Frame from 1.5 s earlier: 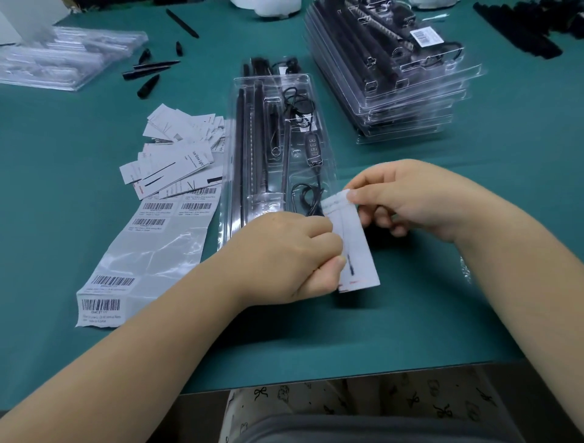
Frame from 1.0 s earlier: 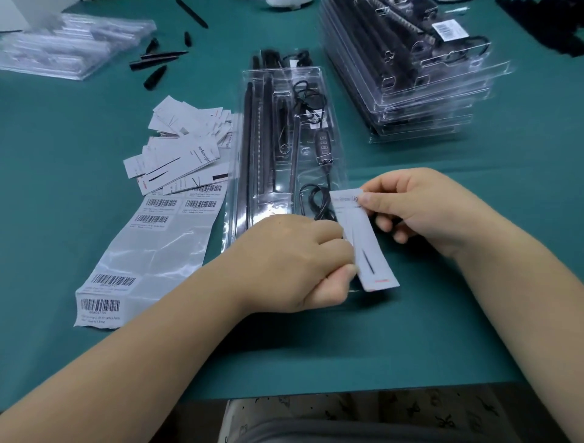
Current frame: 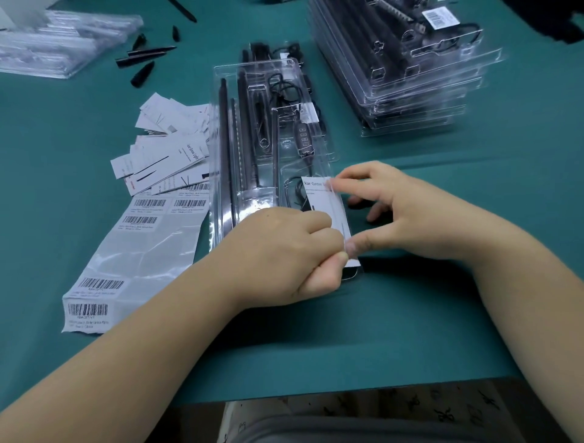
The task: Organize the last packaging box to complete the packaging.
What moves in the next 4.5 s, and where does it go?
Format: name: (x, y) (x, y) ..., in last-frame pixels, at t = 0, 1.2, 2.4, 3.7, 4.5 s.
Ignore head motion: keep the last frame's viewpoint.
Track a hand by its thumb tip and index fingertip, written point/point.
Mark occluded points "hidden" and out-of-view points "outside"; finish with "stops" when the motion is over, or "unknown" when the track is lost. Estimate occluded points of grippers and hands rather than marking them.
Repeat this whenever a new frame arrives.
white instruction card: (329, 217) (313, 199) (342, 187) (393, 200) (353, 193)
left hand: (334, 246)/(306, 260) (311, 233)/(314, 160) (366, 268)/(323, 186) (325, 223)/(301, 234) (323, 223)/(309, 258)
right hand: (345, 255)/(313, 180) (293, 204)/(321, 201) (334, 195)/(350, 192) (389, 192)/(403, 194) (351, 184)/(361, 197)

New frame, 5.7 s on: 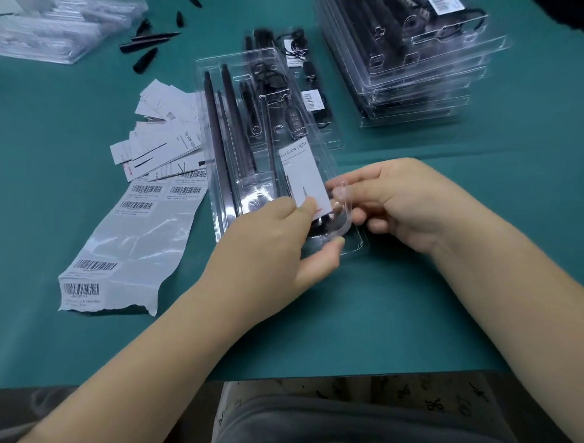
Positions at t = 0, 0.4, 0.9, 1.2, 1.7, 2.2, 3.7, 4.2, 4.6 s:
clear plastic grow light package: (270, 148) (272, 149) (270, 153) (271, 158) (265, 118) (251, 86) (270, 107) (266, 115) (258, 100)
white instruction card: (305, 179) (309, 183) (309, 183) (310, 178) (317, 157) (311, 126) (319, 131) (321, 151) (318, 141)
left hand: (338, 239)/(312, 217) (354, 254)/(310, 220) (317, 172)/(293, 195) (216, 116)/(203, 128) (246, 140)/(256, 148) (234, 126)/(251, 130) (251, 127)/(266, 127) (260, 141)/(275, 142) (259, 137)/(277, 142)
right hand: (331, 194)/(326, 191) (338, 190)/(339, 190) (349, 184)/(355, 200) (347, 173)/(344, 182) (347, 166)/(329, 171) (324, 214)/(341, 220) (341, 177)/(321, 188) (321, 219)/(329, 127) (316, 184)/(328, 138)

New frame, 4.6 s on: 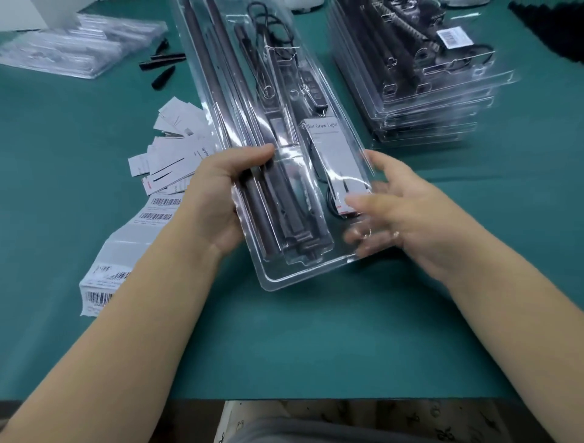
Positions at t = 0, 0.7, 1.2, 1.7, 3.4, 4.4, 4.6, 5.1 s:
clear plastic grow light package: (278, 123) (304, 141) (293, 179) (312, 208) (243, 203) (307, 237) (320, 233) (327, 225)
white instruction card: (336, 164) (361, 180) (359, 220) (368, 291) (280, 264) (256, 310) (278, 293) (283, 293)
barcode label backing sheet: (130, 242) (130, 242) (130, 242) (130, 242) (130, 242) (130, 242) (130, 242) (167, 241)
left hand: (278, 157)/(295, 163) (289, 171)/(306, 179) (258, 140)/(270, 154) (296, 178)/(312, 195) (231, 122)/(251, 141) (168, 133)/(165, 136) (178, 137)/(184, 136) (206, 226)/(209, 188)
right hand: (333, 205)/(343, 160) (343, 181)/(341, 207) (341, 213)/(337, 231) (336, 186)/(340, 187) (307, 204)/(304, 188) (315, 200)/(324, 177) (335, 191)/(362, 152) (345, 189)/(358, 160)

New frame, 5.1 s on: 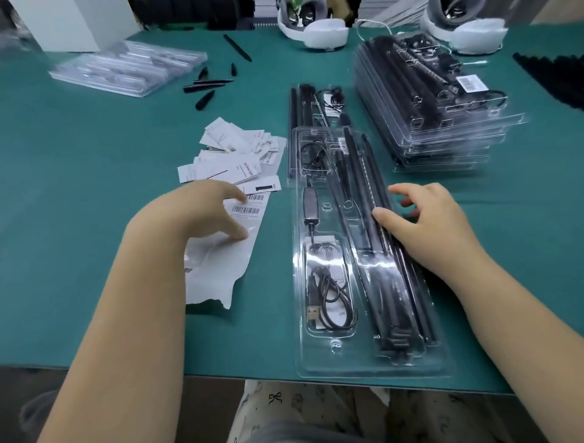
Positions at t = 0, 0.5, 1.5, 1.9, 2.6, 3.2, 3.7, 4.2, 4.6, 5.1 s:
barcode label backing sheet: (228, 237) (242, 238) (243, 215) (251, 207) (274, 225) (277, 223) (270, 199) (264, 199) (268, 235) (268, 235)
barcode sticker: hidden (213, 266) hidden hidden hidden hidden (285, 183) (283, 182) (285, 177) (259, 178)
left hand: (246, 231)/(249, 198) (259, 196)/(260, 184) (244, 175)/(242, 199) (232, 168)/(234, 187) (271, 227)/(264, 215) (258, 205)/(246, 218) (216, 189)/(196, 200) (222, 182)/(234, 185) (259, 219)/(248, 217) (254, 178)/(242, 189)
right hand: (374, 205)/(385, 181) (378, 205)/(386, 184) (248, 219)/(243, 213) (257, 209)/(257, 192) (260, 191)/(260, 199) (266, 191)/(268, 200) (291, 182)/(291, 192) (291, 181)/(291, 191) (295, 167)/(293, 173) (265, 199)/(263, 196)

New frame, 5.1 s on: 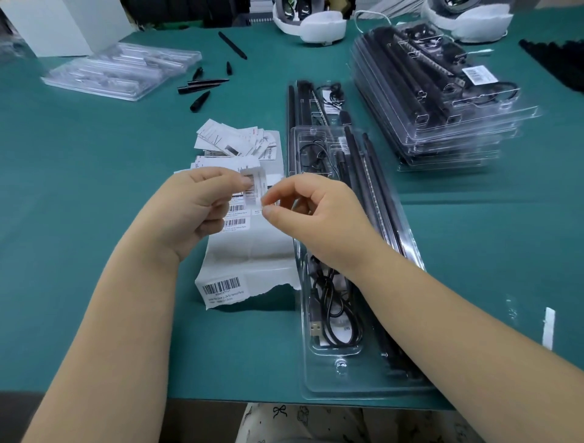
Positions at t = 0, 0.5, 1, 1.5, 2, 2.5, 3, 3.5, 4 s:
barcode sticker: (253, 189) (283, 159) (333, 140) (334, 143) stops
left hand: (250, 185)/(237, 198) (272, 156)/(270, 162) (327, 133)/(323, 135) (330, 140)/(324, 141) (328, 131)/(300, 142) (316, 126)/(318, 125) (320, 150)/(321, 141) (318, 181)/(324, 161) (337, 187)/(306, 168)
right hand: (261, 208)/(259, 206) (320, 164)/(319, 155) (359, 162)/(355, 154) (354, 163)/(349, 153) (349, 165)/(344, 158) (345, 165)/(342, 160) (346, 168)/(344, 160) (344, 166)/(340, 161) (357, 162)/(353, 149)

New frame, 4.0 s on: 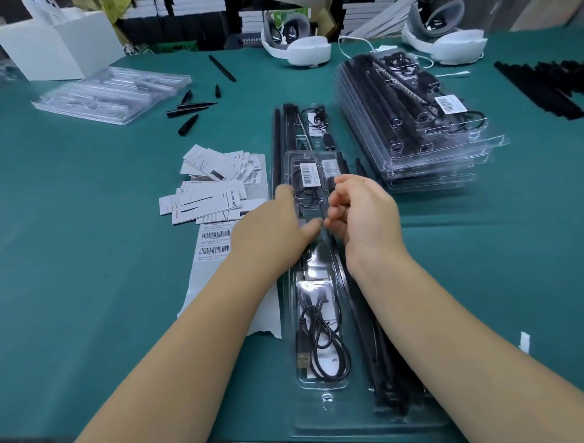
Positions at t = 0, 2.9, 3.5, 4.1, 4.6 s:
clear plastic grow light package: (345, 276) (277, 122) (316, 158) (309, 157) (308, 157)
barcode sticker: (310, 174) (276, 136) (343, 171) (335, 169) (335, 169)
left hand: (319, 212)/(289, 194) (202, 167)/(192, 170) (306, 188)/(283, 184) (302, 192)/(272, 212) (301, 190)/(272, 213)
right hand: (336, 189)/(330, 178) (426, 227)/(365, 229) (382, 231)/(355, 235) (310, 237)/(325, 185) (322, 227)/(328, 195)

